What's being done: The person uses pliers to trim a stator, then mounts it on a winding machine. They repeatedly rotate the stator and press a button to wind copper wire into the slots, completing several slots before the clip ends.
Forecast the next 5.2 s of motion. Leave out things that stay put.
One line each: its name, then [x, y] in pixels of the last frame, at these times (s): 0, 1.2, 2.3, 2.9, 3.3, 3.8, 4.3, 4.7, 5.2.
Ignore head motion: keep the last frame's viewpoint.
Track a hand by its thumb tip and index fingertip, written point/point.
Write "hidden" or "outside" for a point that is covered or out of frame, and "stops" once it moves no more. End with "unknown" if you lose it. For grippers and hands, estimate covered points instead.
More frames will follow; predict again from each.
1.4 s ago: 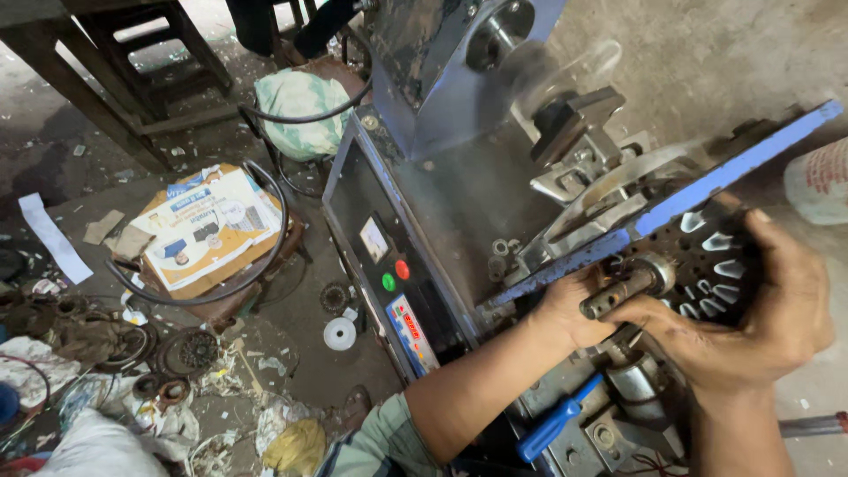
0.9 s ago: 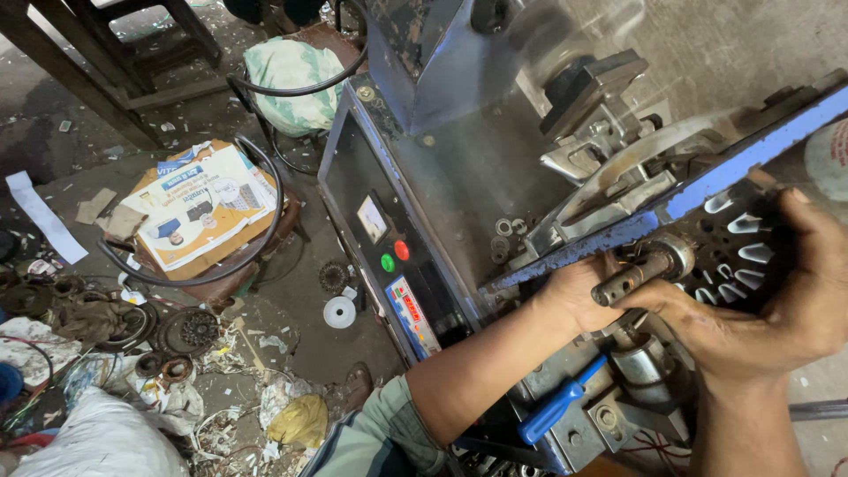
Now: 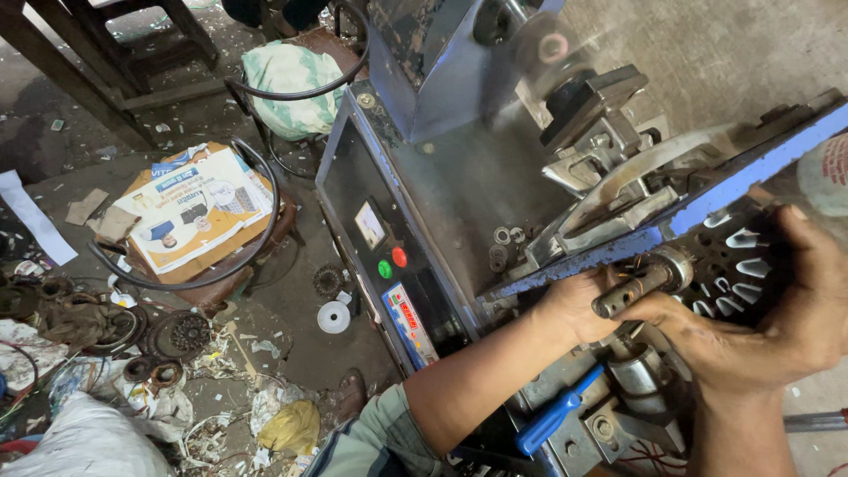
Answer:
round slotted metal stator with shaft: [704, 261] [701, 262] [707, 263] [702, 264] [700, 263] [697, 265] [689, 269] stops
right hand: [626, 308]/[781, 230] [621, 307]/[779, 233] [627, 313]/[792, 228] [624, 311]/[781, 232] [619, 310]/[776, 231] [619, 306]/[775, 232] [611, 299]/[768, 231] [610, 291]/[764, 226] [610, 289]/[761, 228]

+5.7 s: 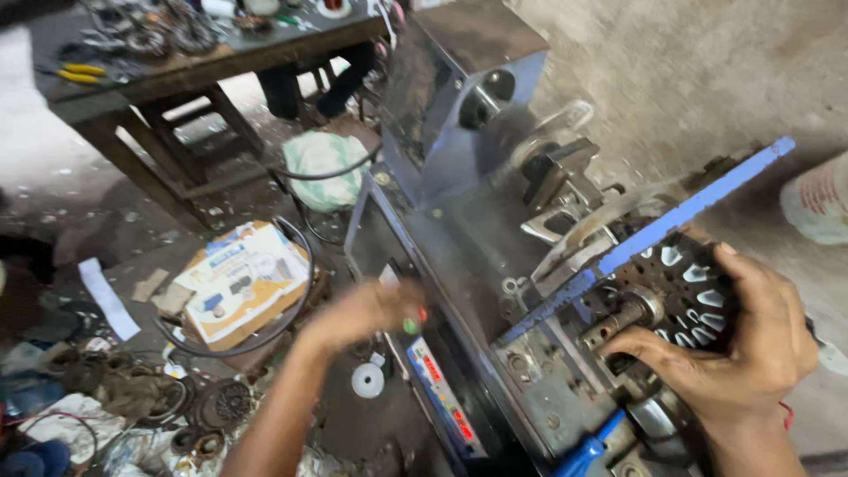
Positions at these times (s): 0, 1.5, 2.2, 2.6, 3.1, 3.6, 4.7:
round slotted metal stator with shaft: [669, 295] [652, 284] [642, 273] [664, 326] [662, 351] [666, 351] [664, 341]
left hand: [413, 327]/[423, 309] [479, 144]/[475, 101] [619, 307]/[580, 245] [618, 322]/[628, 290] [636, 346]/[637, 325] [624, 333]/[626, 317] [648, 336]/[634, 325]
right hand: [606, 333]/[725, 260] [594, 315]/[711, 235] [650, 271]/[688, 216] [673, 337]/[709, 298] [681, 363]/[713, 319] [677, 352]/[705, 315] [679, 345]/[709, 309]

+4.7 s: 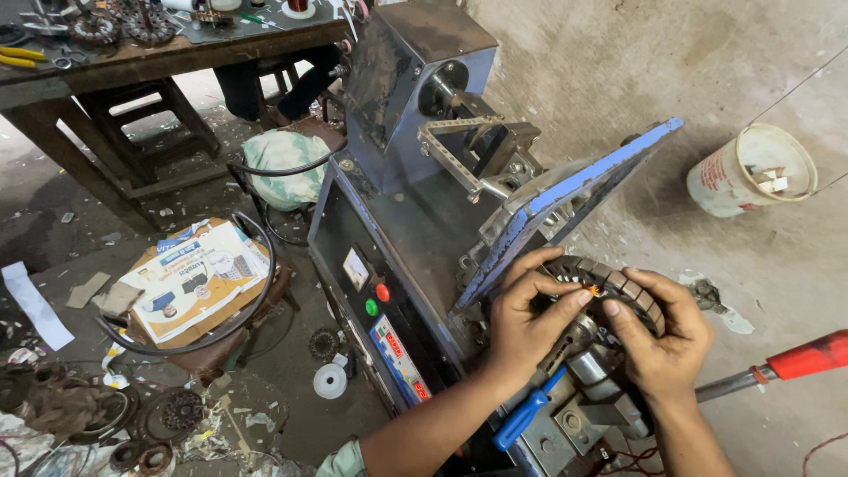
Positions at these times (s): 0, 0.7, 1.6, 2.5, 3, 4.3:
round slotted metal stator with shaft: [598, 303] [608, 280] [616, 267] [623, 267] [628, 259] [615, 248]
left hand: [583, 298]/[572, 290] [574, 280]/[577, 263] [566, 240]/[580, 229] [567, 241]/[588, 232] [576, 241]/[594, 231] [475, 257]/[483, 257]
right hand: [610, 309]/[633, 276] [637, 263]/[648, 230] [656, 237]/[656, 205] [640, 234]/[646, 201] [636, 225]/[640, 190] [638, 202]/[643, 176]

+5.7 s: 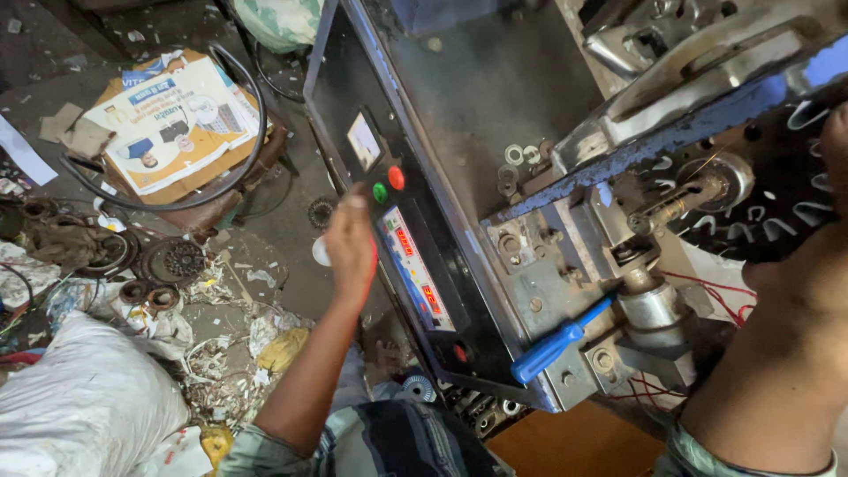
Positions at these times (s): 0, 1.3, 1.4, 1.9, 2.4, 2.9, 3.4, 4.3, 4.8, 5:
round slotted metal stator with shaft: [755, 179] [751, 171] [750, 171] [747, 173] [746, 172] [742, 175] [748, 173] [739, 176] stops
left hand: [362, 202]/[364, 189] [358, 199]/[361, 187] [359, 198]/[363, 187] [548, 248]/[559, 226] [642, 154]/[664, 148] [654, 146]/[676, 148] [654, 149]/[676, 147] [645, 145]/[677, 141] [643, 148]/[665, 138] [643, 147]/[667, 139]

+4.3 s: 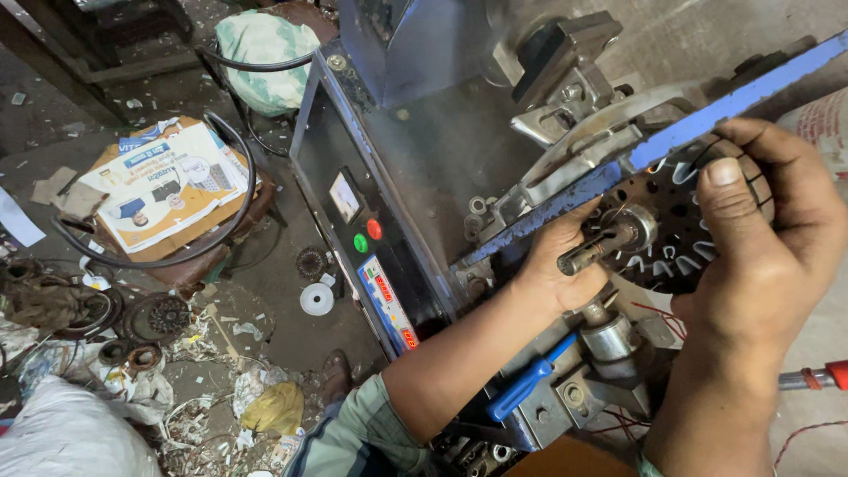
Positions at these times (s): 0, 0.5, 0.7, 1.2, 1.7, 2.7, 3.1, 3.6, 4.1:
round slotted metal stator with shaft: [669, 219] [666, 216] [668, 216] [670, 219] [662, 219] [654, 220] stops
left hand: [593, 193]/[621, 188] [593, 195]/[611, 185] [594, 194]/[613, 187] [588, 195]/[609, 196] [586, 196]/[606, 197] [591, 192]/[612, 184] stops

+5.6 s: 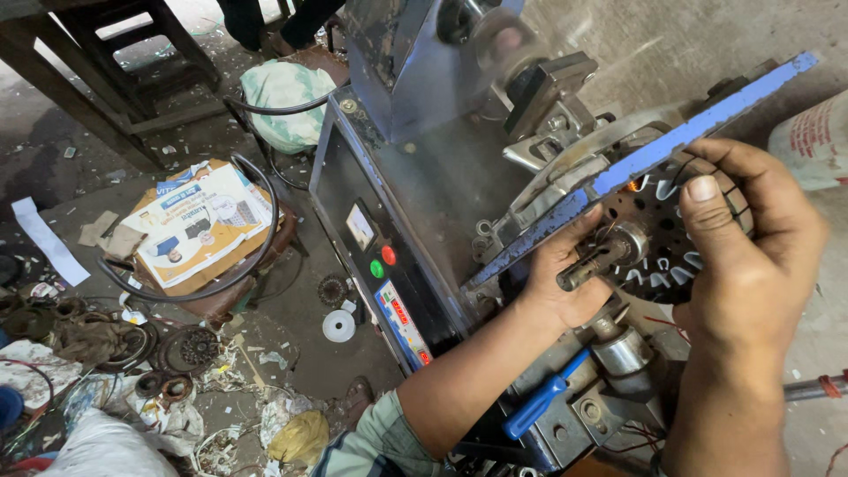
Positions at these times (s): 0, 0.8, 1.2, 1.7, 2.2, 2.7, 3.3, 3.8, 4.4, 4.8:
round slotted metal stator with shaft: [655, 232] [651, 235] [648, 233] [649, 233] [646, 232] [641, 230] [638, 228] [634, 224] [629, 222] [622, 217]
left hand: [591, 210]/[618, 202] [585, 207]/[617, 197] [583, 206]/[615, 195] [585, 206]/[616, 192] [587, 210]/[623, 191] [576, 230]/[634, 236] [390, 87]/[408, 8] [461, 45]/[491, 10] [506, 298]/[514, 282] [604, 272]/[574, 190]
right hand: [693, 183]/[702, 148] [686, 184]/[695, 150] [683, 182]/[693, 152] [683, 182]/[693, 151] [680, 183]/[690, 152] [676, 185]/[681, 151] [671, 182]/[674, 151] [669, 179]/[671, 148] [659, 174]/[657, 143] [654, 172]/[649, 137]

